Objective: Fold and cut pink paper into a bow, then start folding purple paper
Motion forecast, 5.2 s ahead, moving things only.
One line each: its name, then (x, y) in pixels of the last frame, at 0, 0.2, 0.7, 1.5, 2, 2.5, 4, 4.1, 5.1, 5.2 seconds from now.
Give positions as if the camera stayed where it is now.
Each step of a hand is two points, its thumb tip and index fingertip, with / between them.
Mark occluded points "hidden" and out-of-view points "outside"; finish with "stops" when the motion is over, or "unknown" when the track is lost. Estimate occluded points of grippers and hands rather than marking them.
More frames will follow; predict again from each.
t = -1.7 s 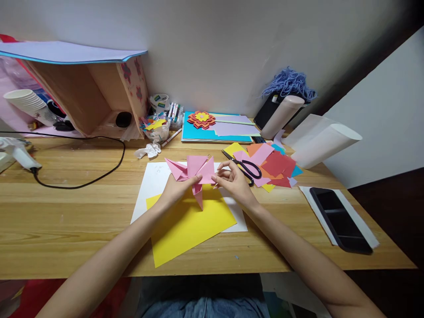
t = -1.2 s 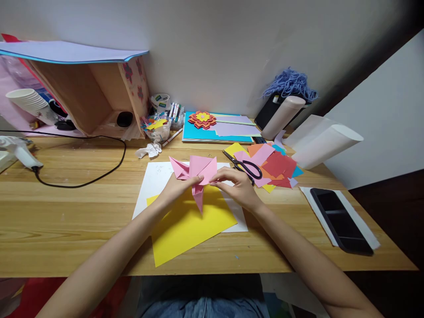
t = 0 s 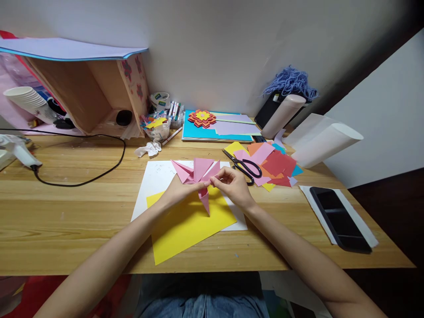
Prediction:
left hand: (210, 184)/(210, 176) (210, 183)/(209, 176) (209, 182)/(209, 178) (205, 182)/(205, 174) (207, 181)/(205, 176) (205, 180)/(206, 175) (200, 176)/(201, 182) (201, 176)/(201, 182) (198, 180)/(201, 176) (199, 180)/(201, 176)
right hand: (211, 179)/(217, 181) (211, 179)/(218, 182) (211, 178)/(220, 180) (214, 175)/(218, 163) (209, 182)/(215, 164) (213, 177)/(211, 171) (215, 184)/(203, 181) stops

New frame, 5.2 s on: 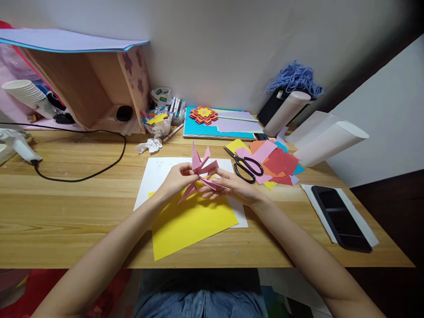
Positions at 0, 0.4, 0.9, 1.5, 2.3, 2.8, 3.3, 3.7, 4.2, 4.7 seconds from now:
left hand: (200, 177)/(202, 173) (202, 178)/(202, 176) (207, 179)/(202, 178) (204, 174)/(201, 172) (206, 176)/(205, 173) (208, 183)/(205, 177) (209, 183)/(204, 181) (209, 184)/(205, 180) (205, 183)/(202, 176) (205, 182)/(203, 174)
right hand: (212, 180)/(205, 179) (209, 185)/(204, 185) (209, 182)/(206, 185) (213, 177)/(209, 176) (221, 170)/(209, 172) (211, 184)/(207, 188) (210, 183)/(206, 187) (210, 183)/(207, 190) (211, 186)/(206, 190) (214, 186)/(209, 184)

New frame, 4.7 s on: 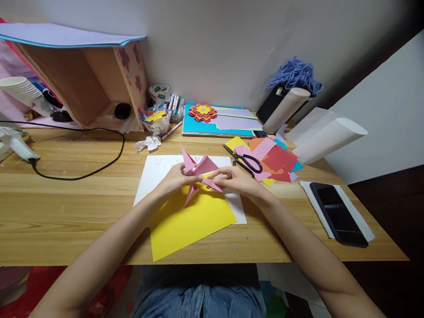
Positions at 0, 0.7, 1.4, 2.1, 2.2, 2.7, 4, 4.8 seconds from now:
pink folded paper bow: (198, 174) (196, 172) (196, 171) (198, 173) (199, 173) (198, 173) (204, 181) (204, 181)
left hand: (204, 179)/(201, 171) (205, 178)/(204, 169) (203, 174)/(201, 170) (202, 169)/(203, 180) (202, 170)/(203, 182) (202, 169)/(207, 178) (207, 178)/(207, 183) (208, 180)/(205, 183)
right hand: (213, 183)/(208, 181) (208, 181)/(209, 183) (210, 176)/(208, 178) (219, 161)/(216, 163) (218, 165)/(219, 164) (219, 166)/(221, 167) (217, 172)/(220, 173) (215, 174)/(215, 171)

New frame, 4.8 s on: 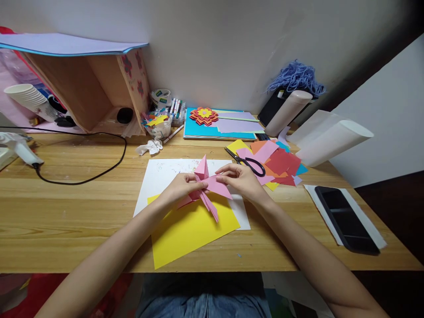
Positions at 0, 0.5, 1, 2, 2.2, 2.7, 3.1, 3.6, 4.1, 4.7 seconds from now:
left hand: (211, 185)/(207, 188) (207, 182)/(206, 185) (205, 180)/(207, 184) (206, 180)/(205, 184) (208, 180)/(205, 185) (209, 180)/(207, 183) (211, 183)/(207, 186) (208, 181)/(206, 185) (201, 185)/(200, 192) (206, 180)/(205, 183)
right hand: (217, 178)/(217, 175) (214, 182)/(212, 179) (216, 187)/(210, 186) (213, 186)/(210, 185) (209, 186)/(212, 184) (211, 183)/(209, 181) (210, 183)/(211, 186) (217, 181)/(212, 180) (223, 181)/(214, 174) (223, 190)/(213, 180)

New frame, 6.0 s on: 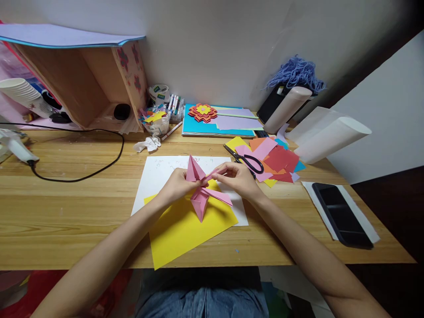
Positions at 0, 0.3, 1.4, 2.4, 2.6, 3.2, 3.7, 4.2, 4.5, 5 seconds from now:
right hand: (214, 176)/(215, 178) (214, 175)/(217, 175) (215, 173)/(216, 168) (211, 177)/(210, 172) (213, 175)/(209, 171) (217, 170)/(220, 169) (214, 173)/(221, 175) (211, 177)/(217, 169) (210, 182)/(213, 170) (215, 174)/(212, 174)

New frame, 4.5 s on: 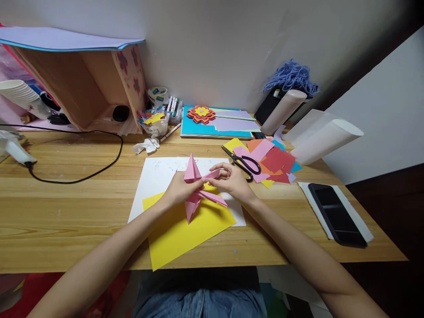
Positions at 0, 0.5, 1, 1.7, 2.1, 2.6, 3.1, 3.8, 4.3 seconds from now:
pink folded paper bow: (199, 185) (199, 184) (201, 181) (206, 181) stops
right hand: (209, 183)/(211, 172) (214, 175)/(210, 175) (215, 174)/(211, 170) (211, 176)/(210, 176) (208, 181)/(207, 180) (207, 184)/(207, 182) (207, 184)/(208, 184) (214, 175)/(213, 179) (213, 176)/(212, 178)

